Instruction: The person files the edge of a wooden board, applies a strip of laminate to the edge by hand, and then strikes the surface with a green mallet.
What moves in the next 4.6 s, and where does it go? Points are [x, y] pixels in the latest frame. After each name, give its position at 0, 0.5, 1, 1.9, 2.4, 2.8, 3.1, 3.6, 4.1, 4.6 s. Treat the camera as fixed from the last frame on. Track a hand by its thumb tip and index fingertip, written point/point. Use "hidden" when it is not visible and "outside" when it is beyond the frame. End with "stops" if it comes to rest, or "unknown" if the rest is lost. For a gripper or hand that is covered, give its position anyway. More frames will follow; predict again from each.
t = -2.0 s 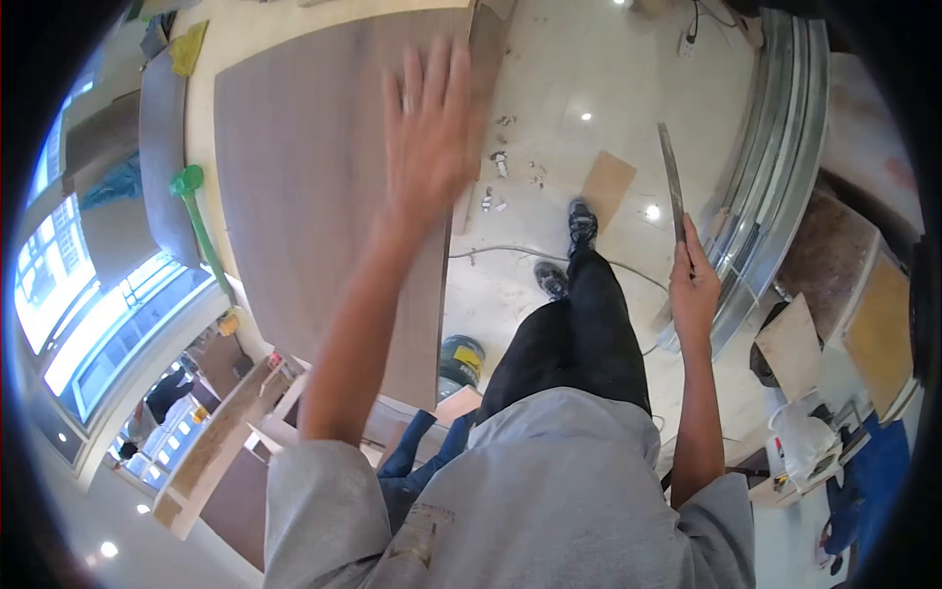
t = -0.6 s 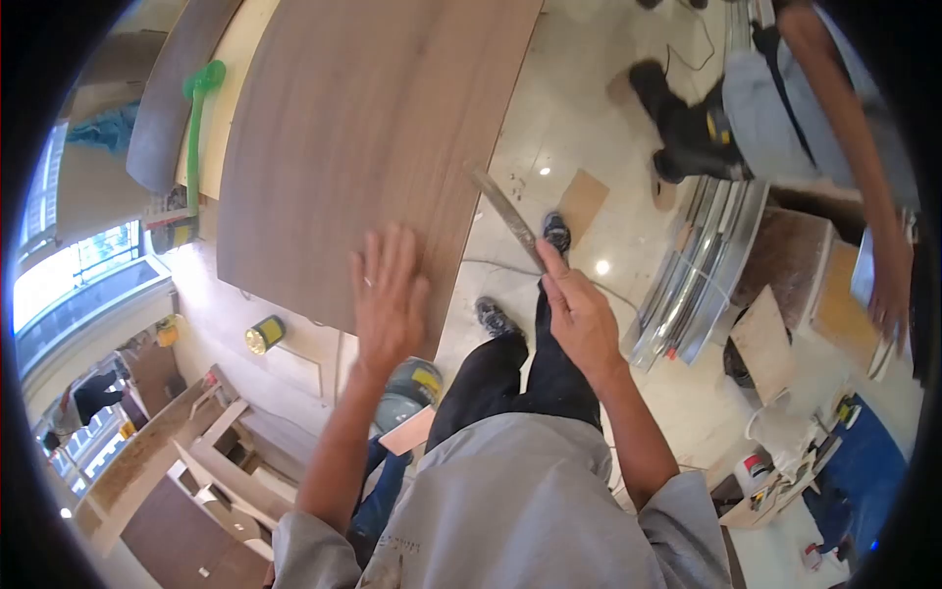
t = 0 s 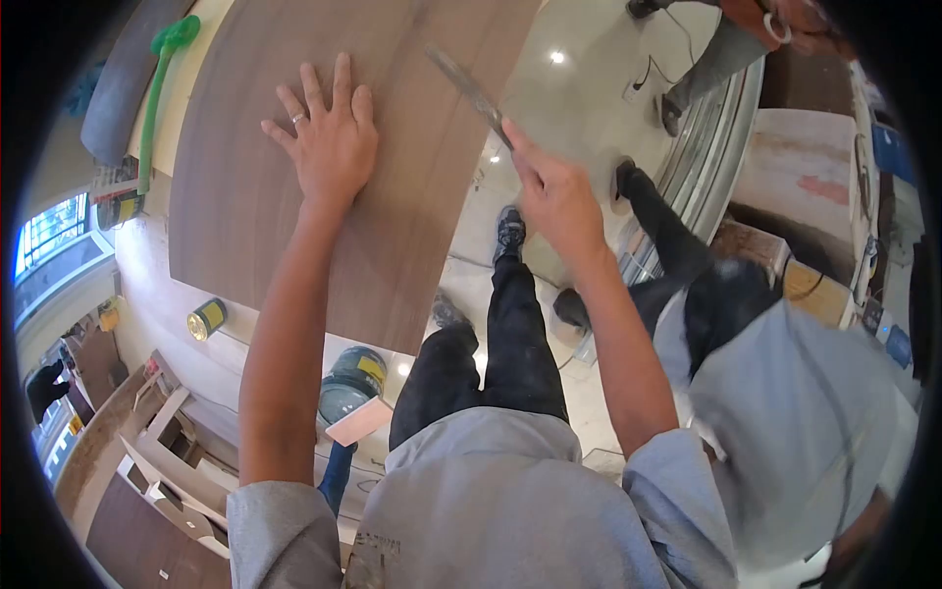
flat metal hand file: [481, 103] [483, 64] [470, 70] [473, 78] [496, 78] [477, 57] [495, 73] [492, 47] [499, 15] [620, 92]
right hand: [524, 166]/[508, 124] [516, 124]/[508, 85] [510, 134]/[499, 88] [515, 143]/[502, 101] [531, 142]/[520, 98] [521, 123]/[505, 82] [538, 129]/[524, 88] [534, 106]/[520, 70] [537, 77]/[524, 36] [633, 151]/[639, 119]

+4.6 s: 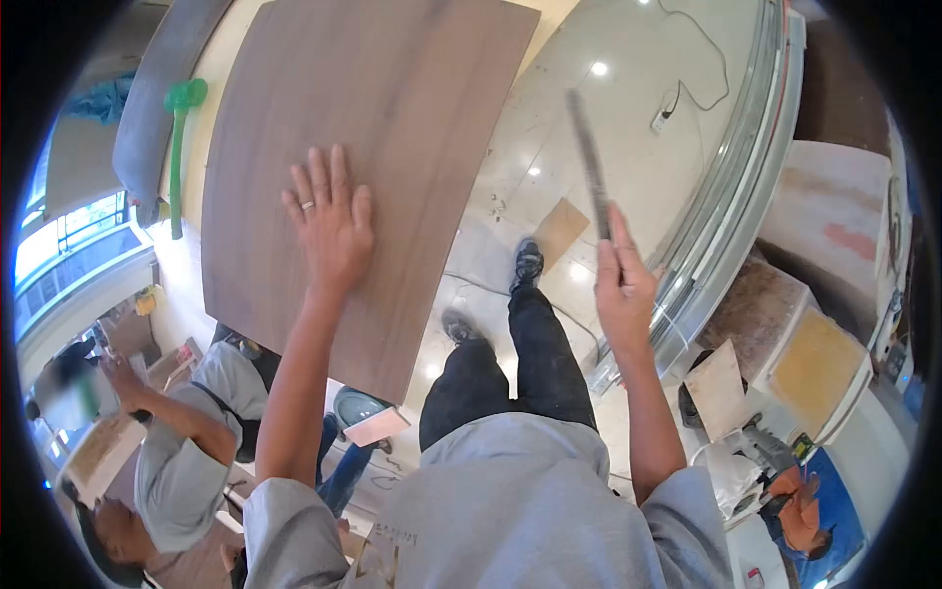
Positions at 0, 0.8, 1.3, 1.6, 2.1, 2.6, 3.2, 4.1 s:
flat metal hand file: [595, 180] [487, 133] [460, 133] [468, 156] [460, 293] [442, 303] [462, 323] [457, 298]
left hand: [360, 189]/[339, 149] [373, 209]/[359, 170] unknown
right hand: [601, 247]/[613, 209] [533, 195]/[517, 155] [515, 202]/[488, 162] [520, 212]/[496, 170] [507, 351]/[487, 318] [478, 349]/[463, 319] [493, 370]/[481, 343] [484, 341]/[476, 310]

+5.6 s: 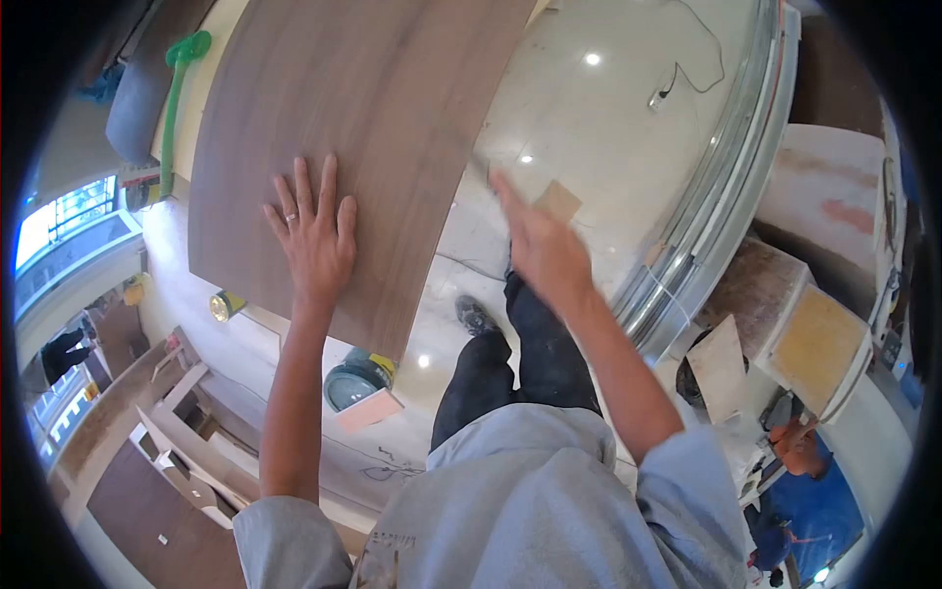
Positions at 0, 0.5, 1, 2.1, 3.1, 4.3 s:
flat metal hand file: [474, 156] [642, 142] [638, 227] [443, 323] [435, 313] [429, 266]
left hand: [349, 203]/[331, 161] [526, 52]/outside [486, 140]/[485, 83] unknown
right hand: [515, 220]/[497, 174] [648, 192]/[653, 166] [633, 263]/[639, 244] [480, 376]/[465, 352] [472, 363]/[454, 334] [464, 318]/[449, 285]

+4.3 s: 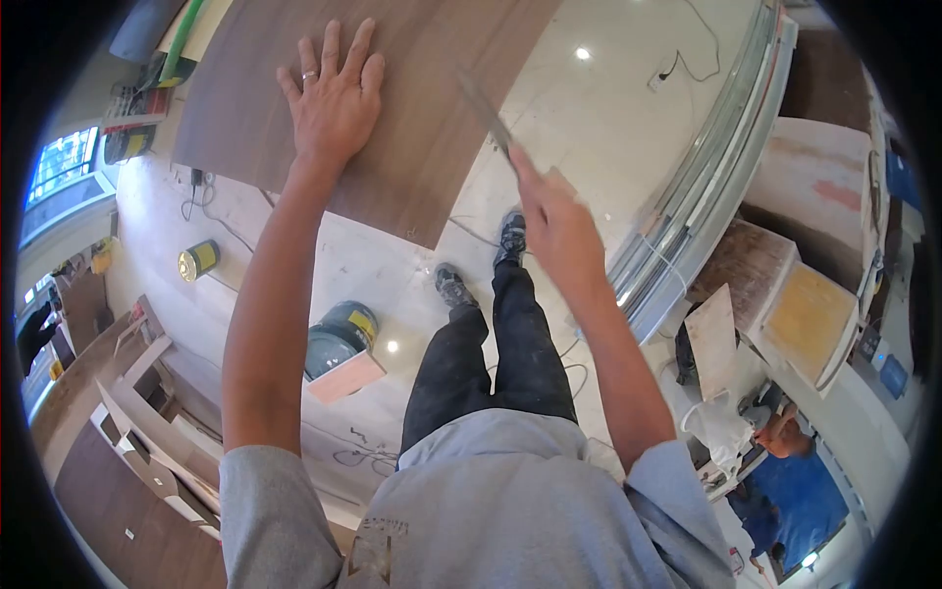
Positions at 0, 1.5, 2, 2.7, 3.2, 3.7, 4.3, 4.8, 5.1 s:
flat metal hand file: [495, 125] [498, 122] [490, 87] [492, 142] [474, 167] [454, 211] [448, 254] [428, 205] [449, 257]
left hand: [378, 60]/[368, 21] [375, 62]/[366, 24] [376, 61]/[368, 24] [375, 62]/[367, 25] [373, 85]/[360, 47] [346, 95]/[347, 56] [339, 97]/[340, 56] [342, 96]/[343, 55] [337, 93]/[335, 54]
right hand: [525, 192]/[516, 147] [535, 186]/[524, 142] [529, 151]/[516, 106] [533, 212]/[516, 159] [518, 242]/[502, 194] [489, 280]/[477, 235] [480, 314]/[467, 283] [471, 264]/[456, 228] [478, 307]/[467, 275]

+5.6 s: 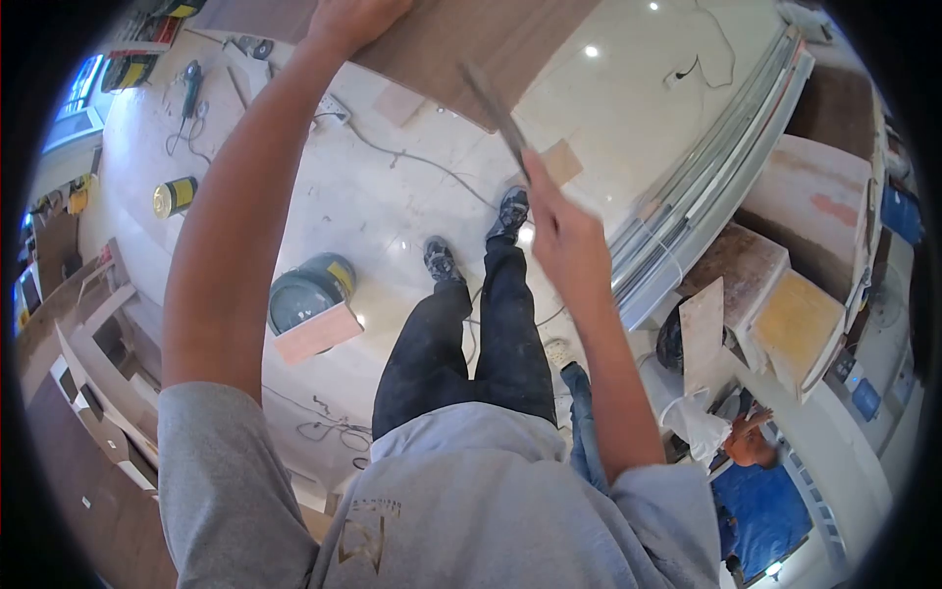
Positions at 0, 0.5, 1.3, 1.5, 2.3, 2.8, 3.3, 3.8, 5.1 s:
flat metal hand file: [503, 124] [491, 70] [491, 69] [492, 115] [505, 59] [501, 35] [516, 89] [543, 138] [540, 107]
right hand: [535, 205]/[527, 159] [523, 147]/[519, 94] [519, 154]/[515, 100] [516, 197]/[515, 147] [535, 139]/[530, 92] [529, 111]/[529, 62] [541, 170]/[539, 119] [544, 227]/[547, 167] [567, 185]/[561, 144]

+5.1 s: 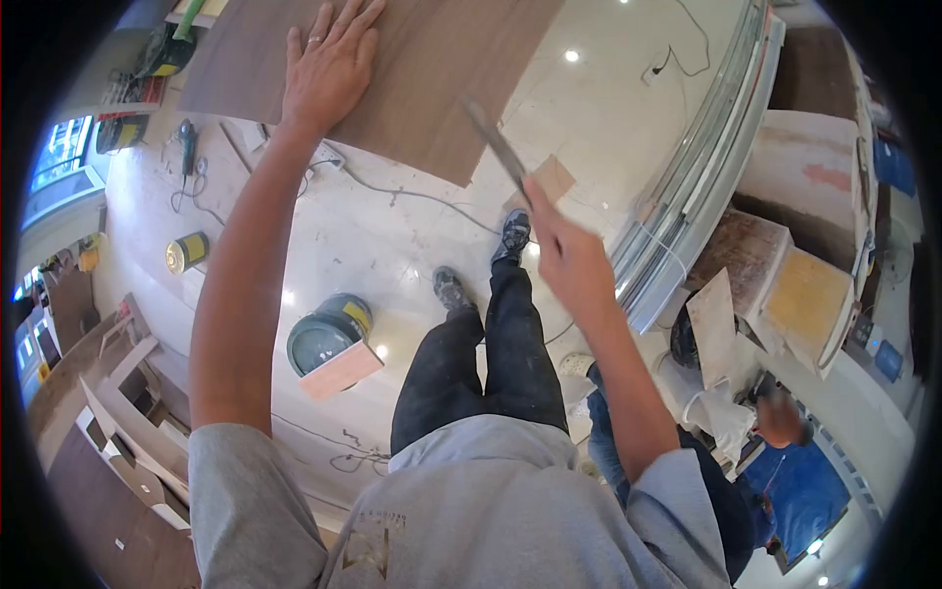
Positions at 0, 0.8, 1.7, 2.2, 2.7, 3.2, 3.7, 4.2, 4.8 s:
flat metal hand file: [503, 153] [499, 68] [520, 24] [597, 265] [644, 243] [606, 240] [506, 222] [603, 291] [656, 293]
left hand: [371, 35]/[371, 3] [373, 30]/outside [371, 31]/outside [490, 160]/[486, 96] outside [413, 389]/[420, 348] [406, 284]/[402, 270] [532, 60]/[539, 4] [562, 14]/outside
right hand: [539, 222]/[527, 186] [532, 131]/[521, 93] [548, 88]/[542, 49] [611, 317]/[613, 286] [652, 283]/[655, 257] [614, 284]/[617, 256] [550, 277]/[534, 241] [619, 332]/[622, 306] [660, 321]/[660, 307]

